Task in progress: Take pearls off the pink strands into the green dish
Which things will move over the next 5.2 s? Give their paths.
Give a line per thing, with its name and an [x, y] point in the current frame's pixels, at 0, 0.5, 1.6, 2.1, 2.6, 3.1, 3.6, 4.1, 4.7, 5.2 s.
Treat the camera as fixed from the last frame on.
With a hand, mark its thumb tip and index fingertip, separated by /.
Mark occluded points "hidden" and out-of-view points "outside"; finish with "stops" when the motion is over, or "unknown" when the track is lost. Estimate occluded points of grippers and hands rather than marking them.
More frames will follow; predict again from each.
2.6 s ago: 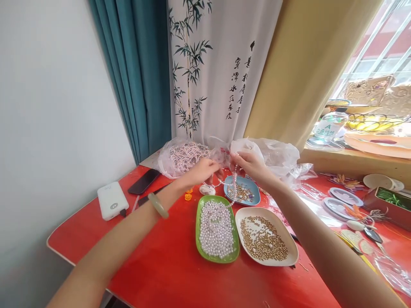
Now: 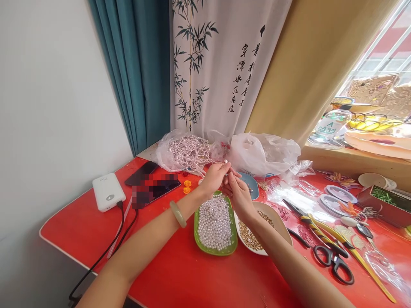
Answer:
pink pearl strand: [227, 174] [221, 175] [204, 169] [204, 170] [212, 173] [221, 175] [217, 171] [208, 178] [213, 182] [223, 184]
left hand: [231, 162]/[237, 176] [219, 154]/[221, 164] [188, 144]/[188, 149] [184, 144]/[185, 149] [205, 153]/[202, 158] [227, 172]/[222, 177] [224, 169]/[221, 172] [205, 160]/[202, 160] [214, 170]/[213, 171] [222, 196]/[219, 199]
right hand: [230, 173]/[228, 185] [226, 176]/[224, 189] [216, 185]/[217, 194] [220, 184]/[223, 190] [224, 180]/[227, 184] [221, 171]/[225, 176] [218, 171]/[221, 179] [212, 192]/[212, 200] [222, 203]/[214, 205] [223, 172]/[216, 175]

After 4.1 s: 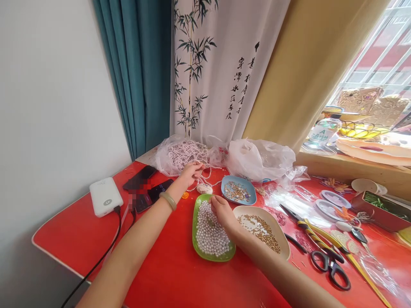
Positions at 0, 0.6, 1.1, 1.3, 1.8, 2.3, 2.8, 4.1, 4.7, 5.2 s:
pink pearl strand: [207, 182] [211, 187] [221, 189] [222, 193] [225, 197] [221, 186] [218, 177] [209, 176] [207, 180] [207, 176]
left hand: [204, 165]/[200, 165] [213, 175]/[211, 176] [220, 201]/[217, 203] [221, 202]/[219, 205] [223, 207]/[227, 210] [217, 175]/[215, 187] [219, 174]/[218, 176] [208, 156]/[207, 159] [203, 142]/[207, 144] [203, 141]/[204, 143]
right hand: [210, 197]/[210, 204] [220, 208]/[213, 209] [221, 177]/[214, 180] [216, 176]/[213, 180] [210, 181]/[208, 185] [219, 179]/[216, 177] [215, 175]/[215, 181] [214, 182]/[215, 190] [214, 202]/[213, 211] [216, 214]/[206, 218]

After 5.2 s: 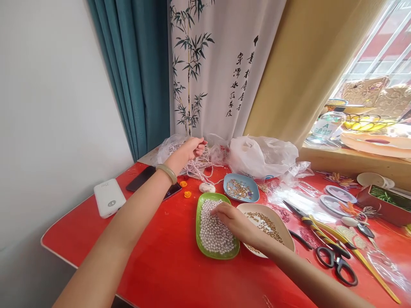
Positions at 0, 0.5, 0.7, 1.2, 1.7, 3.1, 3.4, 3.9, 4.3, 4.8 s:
pink pearl strand: [209, 175] [222, 175] [229, 194] [223, 172] [223, 171] [222, 171] [226, 166] [219, 172] [228, 168] [222, 169]
left hand: [204, 140]/[205, 142] [225, 158]/[224, 167] [234, 185]/[233, 196] [224, 171]/[227, 182] [220, 160]/[223, 168] [217, 155]/[218, 159] [225, 165]/[226, 166] [211, 148]/[214, 151] [227, 163]/[230, 165] [221, 149]/[223, 146]
right hand: [220, 213]/[209, 217] [225, 174]/[220, 178] [219, 168]/[211, 175] [227, 164]/[224, 165] [219, 185]/[219, 196] [223, 171]/[224, 180] [225, 170]/[226, 178] [226, 176]/[226, 185] [224, 170]/[226, 179] [223, 180]/[224, 190]

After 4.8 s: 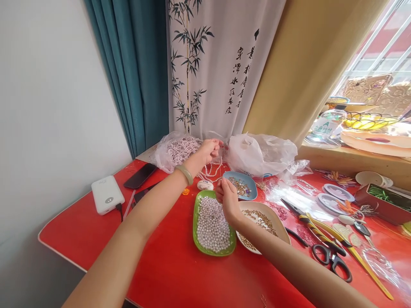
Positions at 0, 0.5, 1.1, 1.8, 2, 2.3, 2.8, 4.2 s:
pink pearl strand: [220, 167] [214, 166] [222, 162] [230, 180] [222, 193] [225, 194] [227, 199] [225, 201]
left hand: [219, 146]/[221, 144] [216, 125]/[219, 121] [221, 122]/[223, 121] [227, 137]/[225, 139] [224, 144]/[222, 149] [224, 148]/[225, 148] [230, 155]/[227, 161] [216, 184]/[208, 191]
right hand: [221, 177]/[221, 187] [215, 193]/[216, 204] [219, 205]/[211, 208] [232, 181]/[229, 174] [240, 188]/[237, 189] [250, 210]/[242, 214] [244, 213]/[239, 216] [233, 178]/[231, 171]

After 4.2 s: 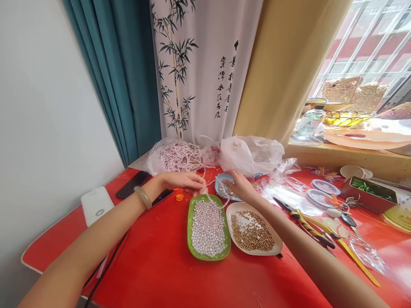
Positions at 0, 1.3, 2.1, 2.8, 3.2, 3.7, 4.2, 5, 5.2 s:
pink pearl strand: [217, 204] [225, 196] [225, 194] [239, 184] [248, 183] [297, 186] [264, 189] [248, 196] [231, 193]
left hand: [206, 187]/[199, 195] [229, 183]/[230, 173] [232, 185]/[232, 185] [238, 186]/[238, 195] [236, 189]/[234, 196] [230, 195]/[226, 199] [236, 203]/[232, 203] [222, 193]/[217, 200] [223, 196]/[217, 204]
right hand: [225, 180]/[222, 173] [235, 175]/[230, 178] [233, 184]/[228, 183] [246, 176]/[245, 185] [282, 166]/[284, 177] unknown

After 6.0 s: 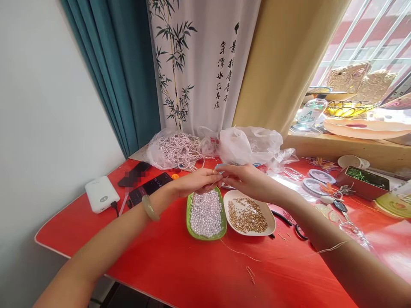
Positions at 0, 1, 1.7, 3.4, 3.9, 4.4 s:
pink pearl strand: [238, 250] [238, 171] [259, 162] [274, 125] [272, 135] [274, 132]
left hand: [224, 176]/[219, 186] [216, 187]/[213, 196] [217, 199]/[221, 200] [228, 118]/[225, 128] [213, 120]/[212, 127] [213, 121]/[215, 123]
right hand: [225, 179]/[214, 175] [261, 153]/[254, 156] [304, 129]/[295, 131] [329, 125]/[330, 126] [340, 150]/[335, 152] [337, 143]/[334, 147]

